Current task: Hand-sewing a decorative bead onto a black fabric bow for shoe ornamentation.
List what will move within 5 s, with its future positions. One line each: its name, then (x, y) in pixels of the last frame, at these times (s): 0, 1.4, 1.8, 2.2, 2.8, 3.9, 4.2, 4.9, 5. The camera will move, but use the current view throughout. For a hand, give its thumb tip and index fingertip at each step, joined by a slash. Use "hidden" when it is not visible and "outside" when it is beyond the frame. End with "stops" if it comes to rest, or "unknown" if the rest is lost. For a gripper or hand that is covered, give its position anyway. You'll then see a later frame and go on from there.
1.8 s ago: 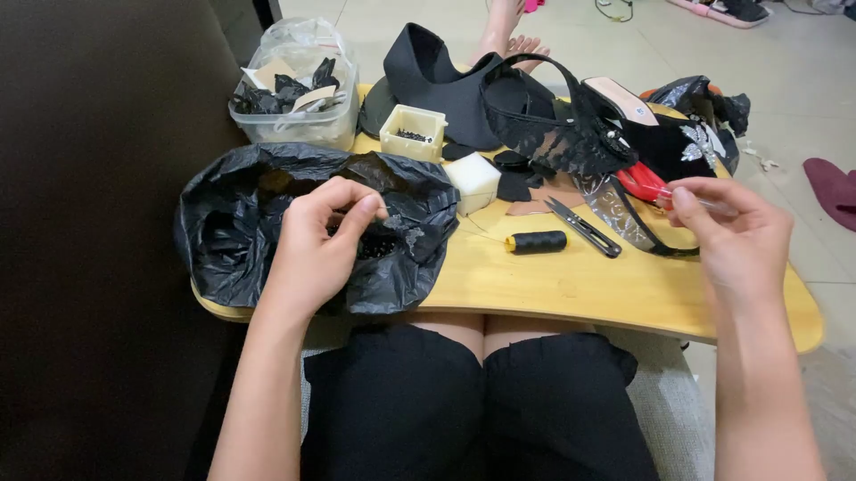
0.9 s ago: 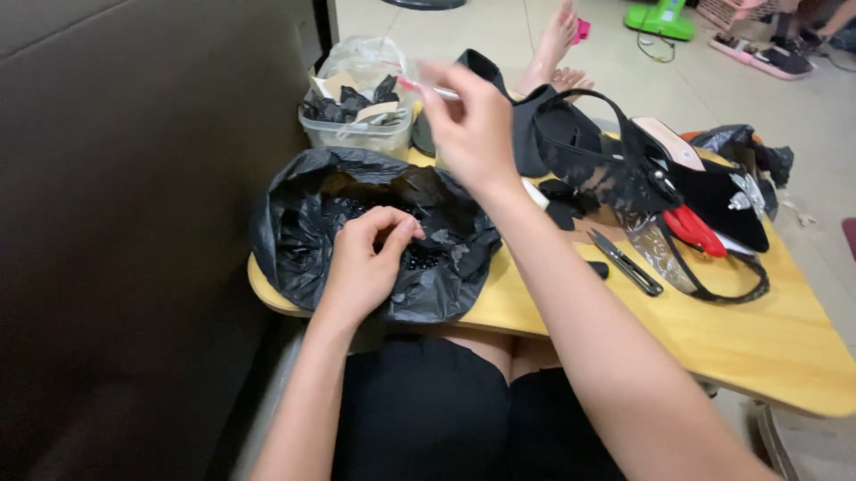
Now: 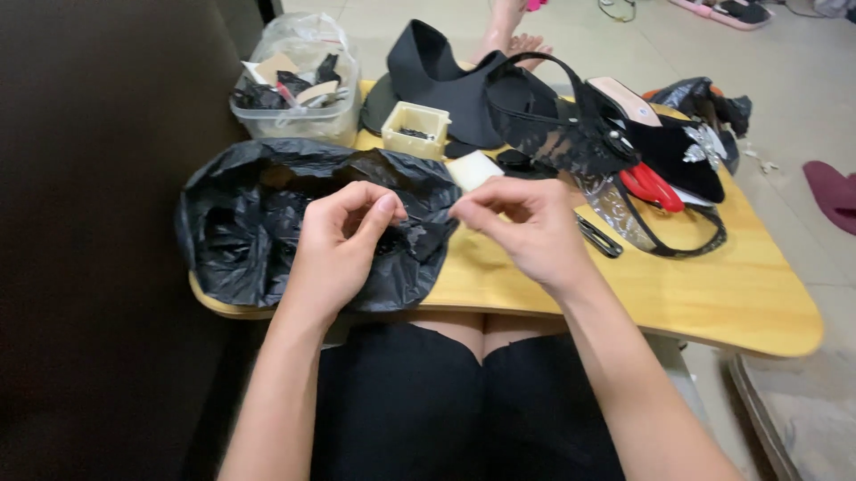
black thread spool with yellow core: (532, 246) (532, 246) (476, 272) (602, 227) (551, 253) stops
length of black sewing thread: (428, 219) (319, 136) (288, 126) (255, 133) (269, 123) (473, 203) (483, 231) stops
left hand: (389, 199)/(404, 217) (308, 129)/(307, 127) (280, 121)/(292, 130) (237, 123)/(258, 133) (244, 101)/(272, 118) (457, 216)/(467, 202) (446, 250)/(453, 247) (456, 248)/(463, 249) (454, 242)/(461, 245)
right hand: (458, 211)/(455, 213) (547, 219)/(560, 201) (447, 296)/(455, 278) (565, 220)/(562, 209) (535, 213)/(556, 191) (506, 183)/(496, 190) (502, 168)/(496, 177) (517, 160)/(533, 173) (514, 175)/(493, 158)

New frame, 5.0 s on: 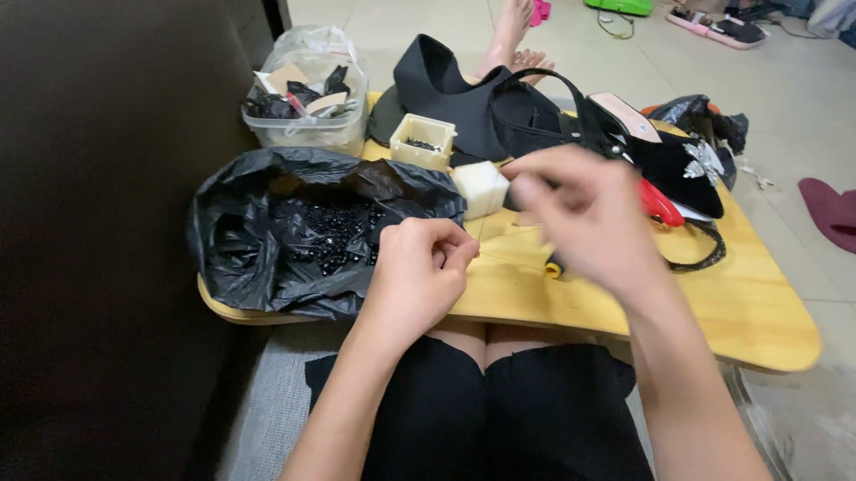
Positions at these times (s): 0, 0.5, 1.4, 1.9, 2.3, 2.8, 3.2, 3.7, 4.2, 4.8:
black thread spool with yellow core: (556, 265) (556, 265) (556, 265) (556, 265) (556, 265) (483, 274) (524, 259) (553, 256) (588, 241) (590, 199)
length of black sewing thread: (498, 237) (505, 241) (488, 204) (459, 185) (466, 179) (465, 183) (462, 179) (465, 179) (469, 178) (454, 180)
left hand: (466, 250)/(472, 253) (477, 221)/(482, 225) (452, 157)/(457, 154) (395, 150)/(403, 148) (357, 156)/(367, 153) (363, 148)/(376, 144) (352, 146)/(363, 142) (352, 145)/(361, 145) (336, 148)/(347, 147) (287, 122)/(296, 121)
right hand: (527, 185)/(507, 169) (549, 171)/(544, 169) (527, 217)/(524, 221) (523, 225)/(523, 232) (527, 253)/(529, 224) (454, 265)/(526, 242) (573, 287)/(554, 244) (540, 272)/(541, 246) (576, 237)/(579, 230) (646, 172)/(629, 193)

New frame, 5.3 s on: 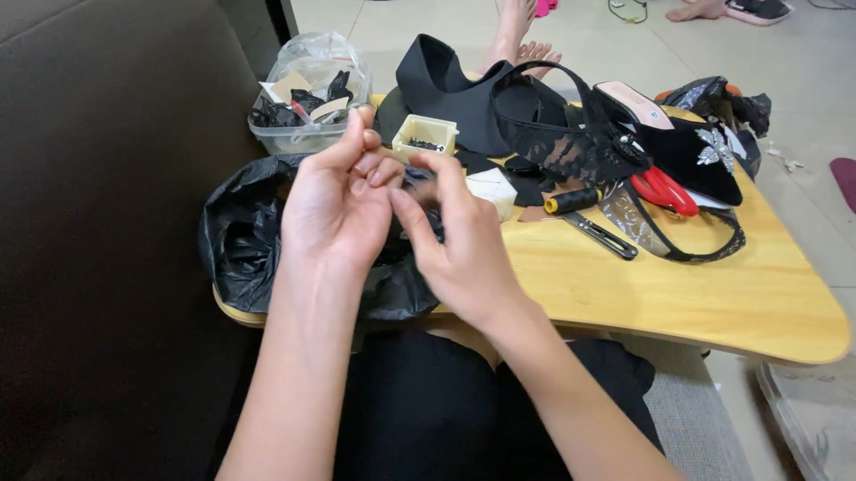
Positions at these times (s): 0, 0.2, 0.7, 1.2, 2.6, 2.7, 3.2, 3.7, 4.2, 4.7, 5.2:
black thread snips: (601, 235) (601, 235) (601, 235) (601, 235) (601, 235) (601, 235) (601, 235) (601, 235) (614, 228) (519, 272) (513, 267)
length of black sewing thread: (377, 152) (404, 182) (459, 190) (522, 224) (505, 228) (506, 232) (533, 224) (539, 231) (525, 241) (498, 237) (496, 241)
left hand: (355, 107)/(368, 105) (325, 112)/(333, 107) (303, 161)/(312, 166) (507, 225)/(537, 180) (480, 233)/(482, 252) (478, 243)/(478, 259) (522, 234)/(527, 205) (508, 244)/(514, 245) (490, 254)/(497, 260) (479, 244)/(483, 240) (485, 249)/(490, 243)
right hand: (401, 195)/(409, 160) (451, 217)/(442, 227) (554, 192)/(547, 203) (526, 219)/(524, 232) (519, 220)/(514, 229) (521, 217)/(517, 226) (530, 222)/(532, 231) (565, 210)/(563, 212) (630, 235)/(631, 235) (520, 243)/(510, 289) (512, 234)/(514, 279)

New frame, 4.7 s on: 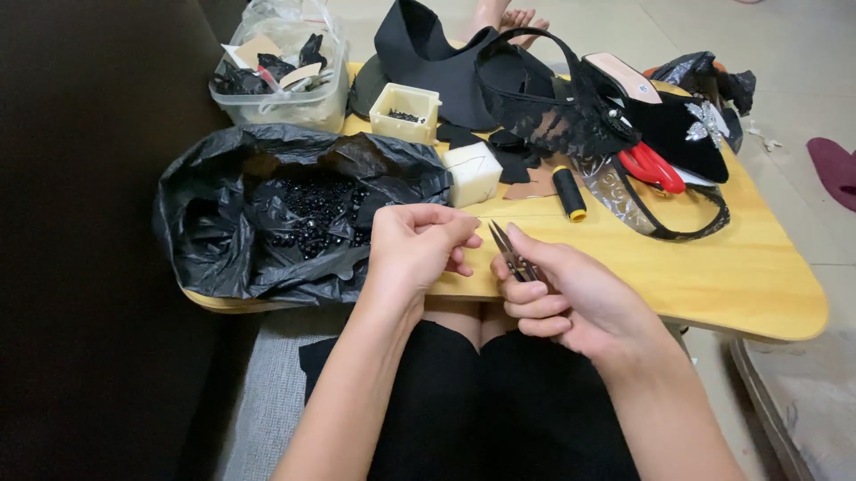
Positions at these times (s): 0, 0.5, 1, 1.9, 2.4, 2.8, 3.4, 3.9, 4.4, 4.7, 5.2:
black thread spool with yellow core: (568, 192) (568, 192) (568, 192) (346, 89) (238, 39) (288, 55) stops
black thread snips: (515, 257) (508, 250) (509, 251) (582, 244) (630, 239) stops
white wax block: (472, 174) (472, 174) (472, 174) (472, 174) (472, 174) (472, 174) (471, 192) (475, 189) (456, 174) (459, 165) (463, 148)
length of black sewing thread: (488, 219) (486, 222) (486, 226) (445, 190) (424, 167) (400, 140) (454, 165) (454, 171) (448, 169) (481, 186) (497, 168)
left hand: (469, 226)/(472, 222) (475, 231)/(480, 225) (477, 237)/(482, 228) (437, 193)/(438, 188) (418, 200)/(418, 193) (371, 143)/(380, 139) (440, 161)/(444, 158) (442, 167)/(448, 166) (433, 164)/(438, 163) (476, 190)/(478, 189) (454, 145)/(466, 151)
right hand: (511, 225)/(500, 272) (503, 215)/(504, 263) (500, 220)/(511, 264) (488, 189)/(505, 196) (301, 116)/(325, 137) (452, 129)/(438, 139) (494, 201)/(503, 214) (497, 221)/(486, 210) (492, 208)/(482, 190) (498, 210)/(487, 179) (546, 185)/(545, 163)

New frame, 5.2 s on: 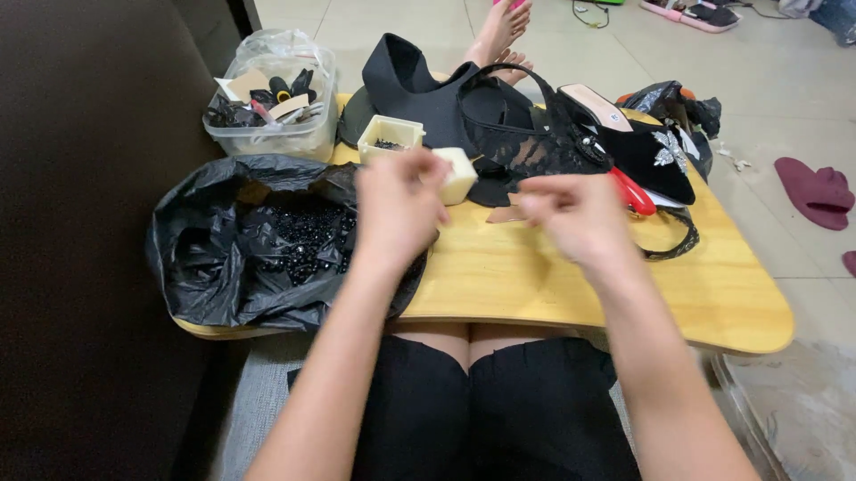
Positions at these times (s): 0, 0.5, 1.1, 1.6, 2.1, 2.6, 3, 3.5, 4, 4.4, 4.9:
length of black sewing thread: (481, 191) (449, 199) (460, 221) (458, 256) (463, 258) (467, 259) (482, 250) (443, 260) (444, 266) (483, 251) (492, 201)
left hand: (440, 171)/(452, 176) (209, 161)/(214, 156) (205, 183)/(210, 182) (426, 204)/(430, 199) (448, 223)/(452, 219) (415, 239)/(426, 233) (450, 257)/(456, 251) (465, 213)/(454, 196) (467, 219)/(453, 201) (468, 216)/(469, 208) (296, 201)/(297, 199)
right hand: (529, 206)/(527, 185) (703, 178)/(703, 171) (717, 176)/(722, 166) (465, 225)/(467, 211) (455, 229)/(457, 211) (484, 225)/(482, 225) (514, 210)/(514, 199) (467, 211)/(462, 203) (462, 215)/(455, 211) (467, 198)/(474, 184) (727, 142)/(728, 144)

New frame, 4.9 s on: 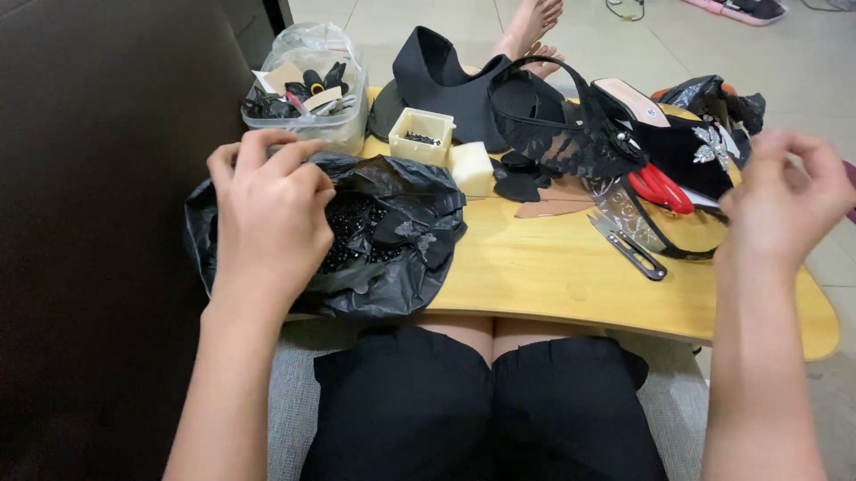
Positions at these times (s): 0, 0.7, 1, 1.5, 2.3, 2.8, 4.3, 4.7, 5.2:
length of black sewing thread: (515, 199) (443, 209) (514, 232) (530, 239) (530, 239) (535, 241) (507, 248) (506, 252) (530, 255)
left hand: (321, 195)/(322, 193) (416, 218)/(414, 220) (388, 214)/(391, 221) (380, 222)/(384, 224) (396, 201)/(405, 207) (409, 217)/(416, 218) (423, 159)/(434, 155) (433, 151)/(442, 139) (488, 205)/(497, 207)
right hand: (766, 140)/(767, 143) (456, 208)/(451, 212) (542, 180)/(536, 185) (571, 186)/(566, 192) (568, 210)/(566, 211) (565, 204)/(563, 202) (512, 253)/(510, 257) (507, 287)/(506, 292) (546, 201)/(535, 193)

